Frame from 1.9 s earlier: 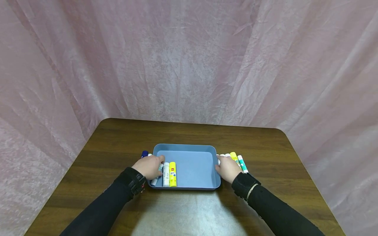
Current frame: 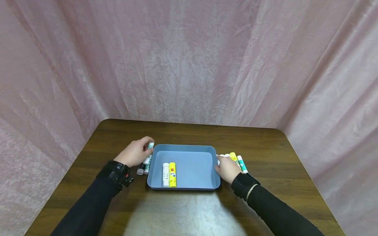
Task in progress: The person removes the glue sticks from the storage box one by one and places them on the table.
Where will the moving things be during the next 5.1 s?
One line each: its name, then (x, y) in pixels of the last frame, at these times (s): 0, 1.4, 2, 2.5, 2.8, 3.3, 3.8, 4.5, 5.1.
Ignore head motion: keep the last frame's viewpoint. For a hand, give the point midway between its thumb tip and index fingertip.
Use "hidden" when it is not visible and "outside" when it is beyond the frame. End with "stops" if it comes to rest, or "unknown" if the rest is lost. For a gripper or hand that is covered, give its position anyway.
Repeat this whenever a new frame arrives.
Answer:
white and teal glue stick: (148, 153) (137, 158) (137, 161) stops
left hand: (152, 146) (140, 150) (140, 152) stops

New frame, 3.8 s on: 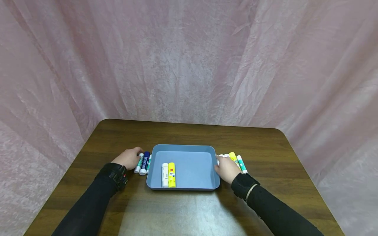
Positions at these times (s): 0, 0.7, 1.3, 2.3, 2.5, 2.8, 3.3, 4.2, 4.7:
left hand: (141, 154) (141, 154) (140, 153) (157, 148) (161, 152) (165, 160) (166, 168) stops

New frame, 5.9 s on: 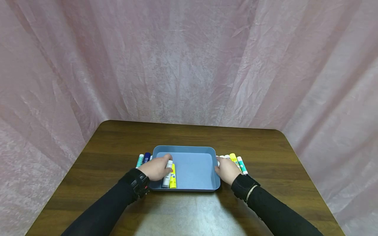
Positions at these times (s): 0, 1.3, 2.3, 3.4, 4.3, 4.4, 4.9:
white glue stick: (168, 173) (160, 157) (147, 150) (138, 150) (134, 154) (133, 154) (133, 158)
left hand: (171, 165) (164, 147) (150, 141) (142, 140) (137, 143) (137, 144) (137, 147)

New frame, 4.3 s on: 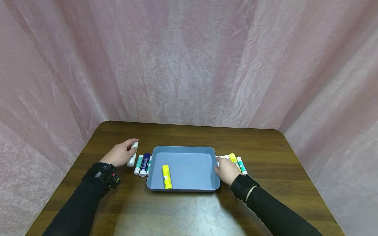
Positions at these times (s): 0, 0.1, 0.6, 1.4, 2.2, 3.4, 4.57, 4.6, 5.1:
white glue stick: (133, 154) (132, 155) (132, 158) (133, 160) (133, 162) (134, 163) (134, 163) stops
left hand: (136, 144) (136, 144) (136, 147) (137, 152) (138, 153) (139, 154) (139, 154) (139, 154) (137, 147)

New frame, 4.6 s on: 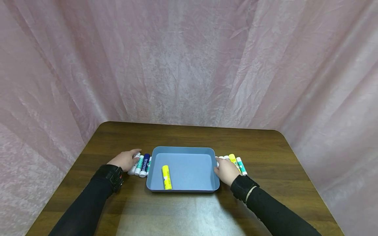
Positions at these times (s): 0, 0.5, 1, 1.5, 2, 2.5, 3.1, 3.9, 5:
left hand: (139, 154) (137, 147) (148, 146) (160, 153) (166, 159) (168, 162) (169, 168) (170, 171) (173, 172)

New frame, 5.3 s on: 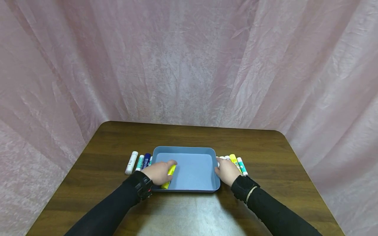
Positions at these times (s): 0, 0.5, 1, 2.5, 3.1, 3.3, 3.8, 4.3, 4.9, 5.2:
yellow glue stick: (169, 176) (168, 170) (166, 165) (151, 154) (140, 152) (138, 152) (131, 153) (128, 153) (125, 155) (124, 157)
left hand: (173, 171) (173, 164) (171, 159) (155, 147) (144, 145) (141, 145) (134, 145) (128, 147) (125, 149) (125, 150)

